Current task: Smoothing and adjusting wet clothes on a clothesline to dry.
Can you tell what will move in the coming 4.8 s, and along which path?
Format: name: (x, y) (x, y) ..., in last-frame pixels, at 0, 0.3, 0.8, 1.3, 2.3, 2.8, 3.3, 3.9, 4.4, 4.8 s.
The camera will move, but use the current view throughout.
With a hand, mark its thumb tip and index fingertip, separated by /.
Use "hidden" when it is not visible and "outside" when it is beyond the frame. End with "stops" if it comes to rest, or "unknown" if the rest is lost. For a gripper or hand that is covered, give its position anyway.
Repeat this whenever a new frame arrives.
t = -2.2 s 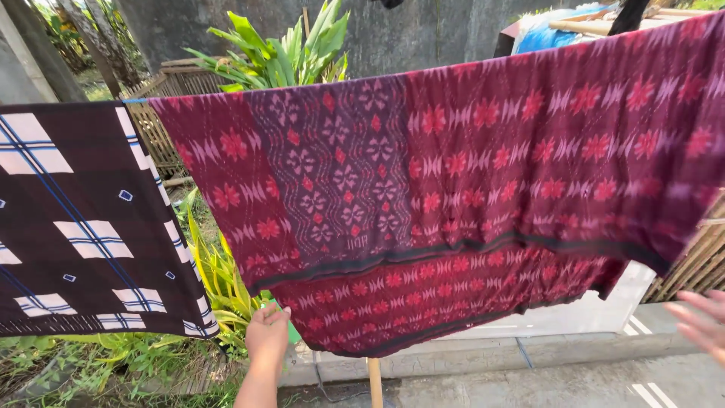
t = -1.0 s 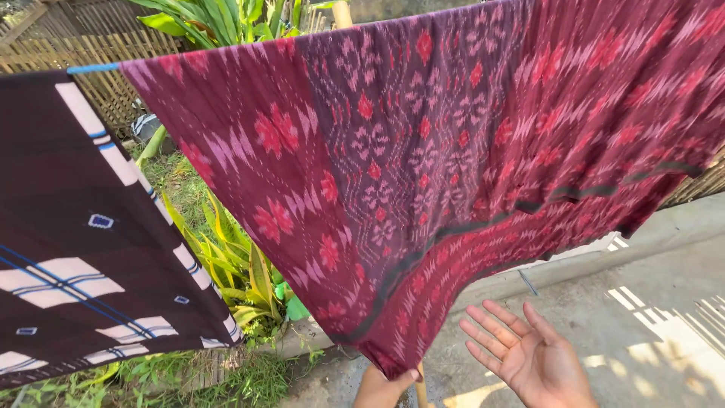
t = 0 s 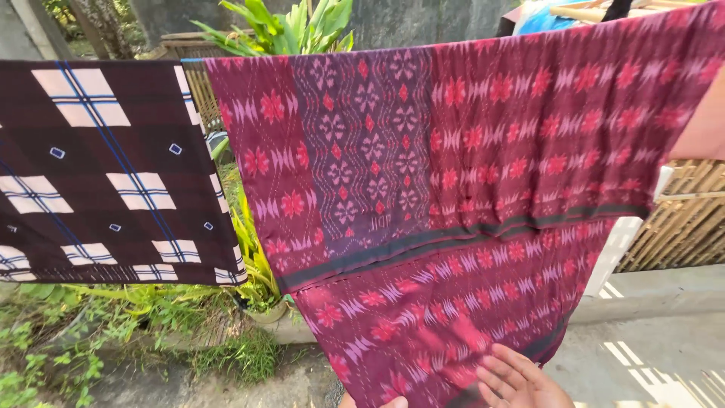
right hand: (515, 352)/(495, 347) (465, 372)/(453, 383) (473, 355)/(476, 374) (440, 353)/(431, 345) unknown

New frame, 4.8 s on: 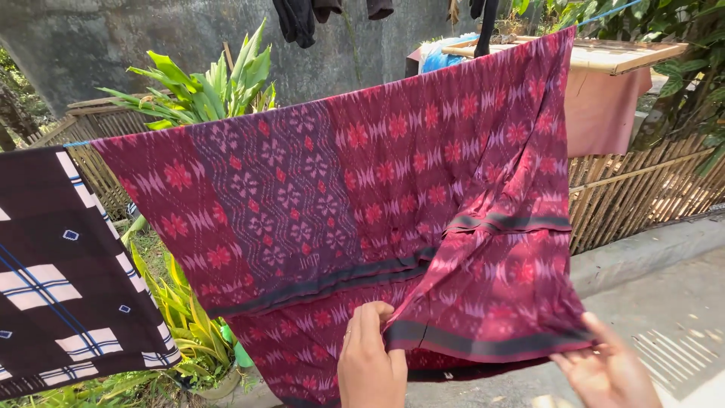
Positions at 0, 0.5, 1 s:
left hand: (394, 331)/(385, 310) (423, 363)/(423, 355) (321, 367)/(310, 341)
right hand: (593, 318)/(572, 311) (464, 343)/(452, 339) (563, 307)/(539, 295)

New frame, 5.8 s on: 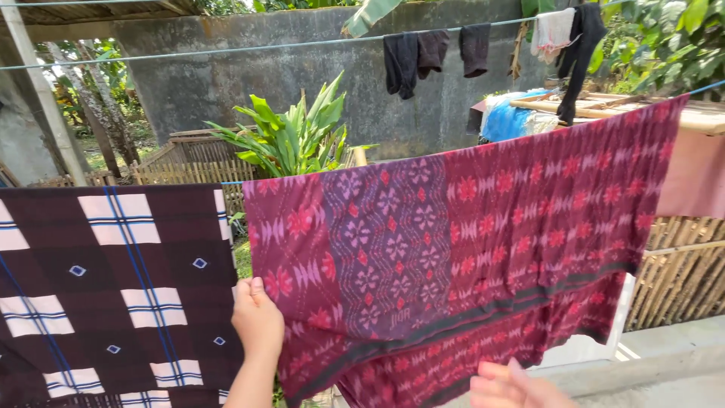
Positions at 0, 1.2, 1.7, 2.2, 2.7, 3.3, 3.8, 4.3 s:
maroon floral patterned sarong: (476, 270) (478, 262) (478, 262) (496, 252) (512, 253) (513, 256) (518, 254) (511, 261)
left hand: (256, 280)/(257, 282) (443, 246)/(433, 228) (586, 157)/(583, 142) (603, 133)/(603, 126) (599, 139)/(605, 134) (603, 135)/(603, 133) (598, 143)/(612, 130) (589, 146)/(588, 144)

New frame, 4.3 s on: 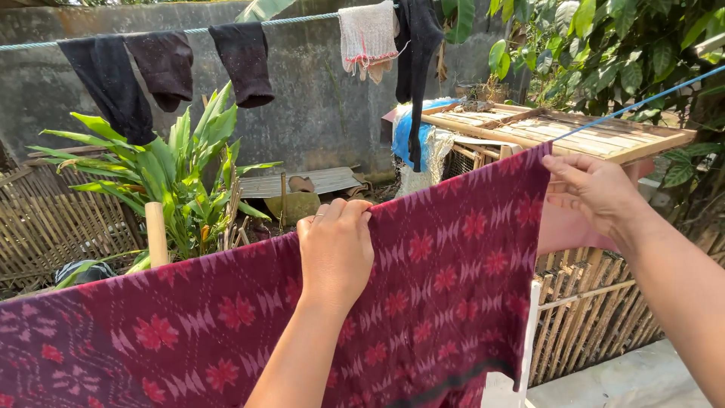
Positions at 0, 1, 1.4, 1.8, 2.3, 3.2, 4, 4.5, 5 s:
maroon floral patterned sarong: (317, 357) (323, 375) (314, 376) (318, 353) (321, 350) (287, 358) (301, 358) (306, 358) (309, 368)
left hand: (363, 215)/(367, 210) (358, 210)/(358, 208) (357, 215)/(359, 211) (364, 210)/(361, 212) (378, 205)/(371, 205) (342, 213)/(331, 222) (347, 216)/(337, 189) (517, 385)/(496, 350) (357, 311)/(360, 298)
right hand: (550, 160)/(544, 168) (545, 297)/(545, 299) (552, 308)/(546, 305) (541, 155)/(538, 156) (552, 117)/(551, 118) (540, 163)/(537, 167) (536, 389)/(539, 393) unknown

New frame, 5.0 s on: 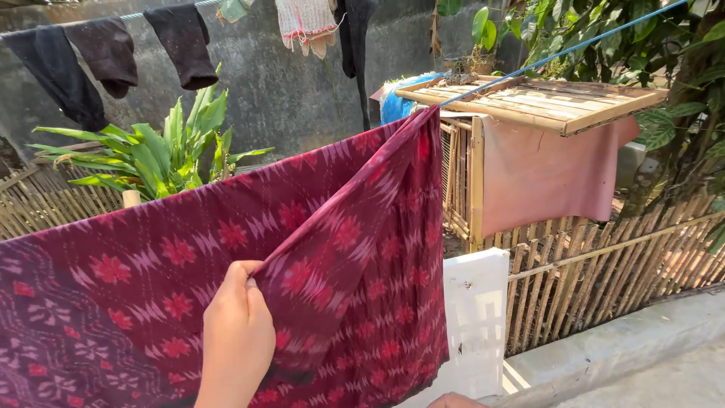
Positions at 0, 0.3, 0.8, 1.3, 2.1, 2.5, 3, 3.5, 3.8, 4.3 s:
maroon floral patterned sarong: (261, 340) (246, 327) (229, 331) (235, 344) (215, 356) (198, 365) (204, 332) (215, 319) (223, 314) (212, 321)
left hand: (251, 281)/(260, 269) (228, 261)/(235, 255) (212, 256)/(217, 245) (196, 264)/(200, 258) (192, 271)/(200, 266) (358, 315)/(365, 292) (326, 269)/(314, 241) (156, 202)/(151, 207) stops
right hand: (435, 385)/(436, 376) (433, 283)/(436, 272) (429, 256)/(429, 249) (494, 387)/(492, 390) (516, 372)/(519, 365) (442, 228)/(441, 232) (404, 107)/(399, 115) (497, 63)/(498, 66) (474, 93)/(478, 103) (491, 101)/(481, 114)

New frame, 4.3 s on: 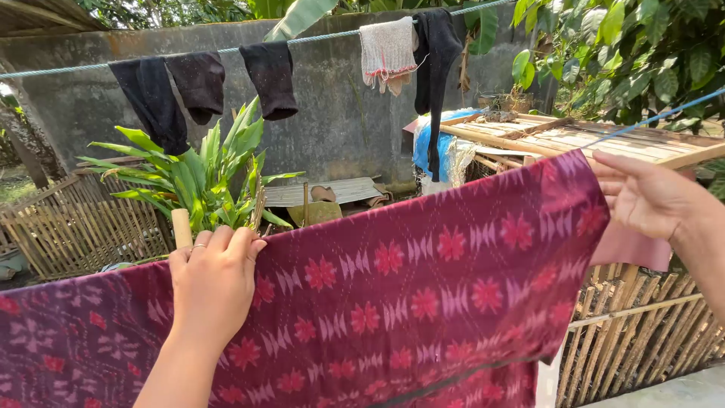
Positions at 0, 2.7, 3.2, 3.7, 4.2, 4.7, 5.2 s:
maroon floral patterned sarong: (306, 374) (299, 346) (307, 365) (312, 392) (298, 387) (299, 381) (298, 380)
left hand: (259, 243)/(250, 246) outside outside unknown
right hand: (604, 149)/(588, 161) outside outside outside outside outside outside

